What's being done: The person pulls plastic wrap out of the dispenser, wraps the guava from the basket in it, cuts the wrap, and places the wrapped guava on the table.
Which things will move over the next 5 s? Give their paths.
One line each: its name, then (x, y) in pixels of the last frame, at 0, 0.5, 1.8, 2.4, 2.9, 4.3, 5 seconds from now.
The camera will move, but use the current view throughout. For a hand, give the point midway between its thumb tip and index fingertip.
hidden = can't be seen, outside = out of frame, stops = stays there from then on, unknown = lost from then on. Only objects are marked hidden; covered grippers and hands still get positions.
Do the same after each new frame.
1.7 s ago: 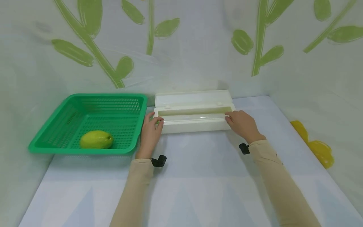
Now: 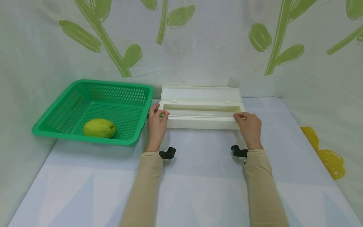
clear plastic wrap: (201, 114) (203, 115) (204, 114) (205, 114) (205, 114) (205, 122) (203, 122)
left hand: (167, 114) (168, 115) (171, 114) (172, 114) (172, 110) (175, 135) (175, 124)
right hand: (235, 114) (235, 113) (238, 111) (238, 110) (240, 109) (243, 126) (234, 128)

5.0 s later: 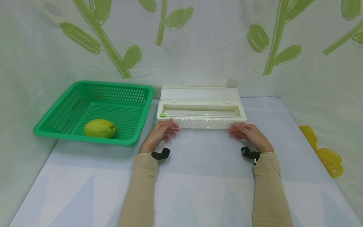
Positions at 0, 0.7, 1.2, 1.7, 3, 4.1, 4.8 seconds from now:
right hand: (233, 128) (235, 129) (234, 125) (235, 128) (240, 123) (243, 121) (245, 121)

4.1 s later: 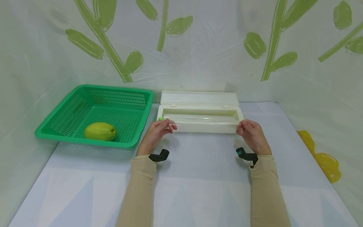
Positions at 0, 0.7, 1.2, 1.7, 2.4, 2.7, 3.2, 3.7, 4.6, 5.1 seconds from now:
left hand: (169, 125) (171, 127) (170, 126) (169, 126) (169, 124) (167, 123) (167, 122) (166, 121) stops
right hand: (241, 125) (243, 124) (243, 124) (244, 125) (243, 123) (245, 123) (246, 124) (249, 122) (252, 120) (253, 119)

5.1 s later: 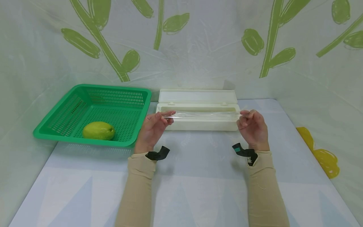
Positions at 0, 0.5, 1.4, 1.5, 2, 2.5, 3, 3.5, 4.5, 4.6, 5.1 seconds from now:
right hand: (251, 117) (252, 114) (255, 115) (255, 114) (256, 113) (259, 114) (260, 114) (262, 114) (265, 115) (266, 115) (270, 117)

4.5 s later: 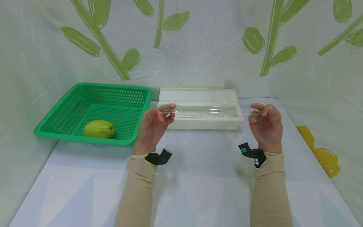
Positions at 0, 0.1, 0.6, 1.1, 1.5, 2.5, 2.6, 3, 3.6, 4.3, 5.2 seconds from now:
left hand: (158, 117) (158, 117) (156, 118) (155, 119) (154, 119) (152, 120) (153, 120) (152, 122) (150, 124) (150, 125) (148, 130)
right hand: (265, 114) (266, 114) (270, 116) (270, 115) (273, 117) (275, 117) (276, 118) (278, 119) (280, 120) (284, 121) (290, 124)

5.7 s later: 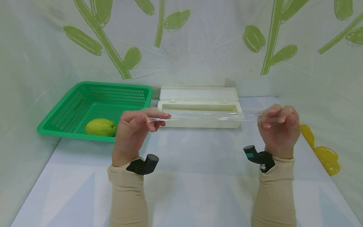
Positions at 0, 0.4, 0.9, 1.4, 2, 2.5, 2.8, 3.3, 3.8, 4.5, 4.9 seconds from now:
clear plastic wrap: (208, 117) (205, 119) (203, 125) (203, 137) (203, 152) (204, 158) (200, 157) stops
left hand: (148, 125) (149, 128) (146, 134) (146, 152) (153, 187) (159, 205) (161, 206) (162, 204) (160, 212) (160, 202) (158, 204)
right hand: (284, 121) (285, 124) (286, 135) (281, 149) (295, 169) (279, 183) (261, 185) (250, 194) (247, 207) stops

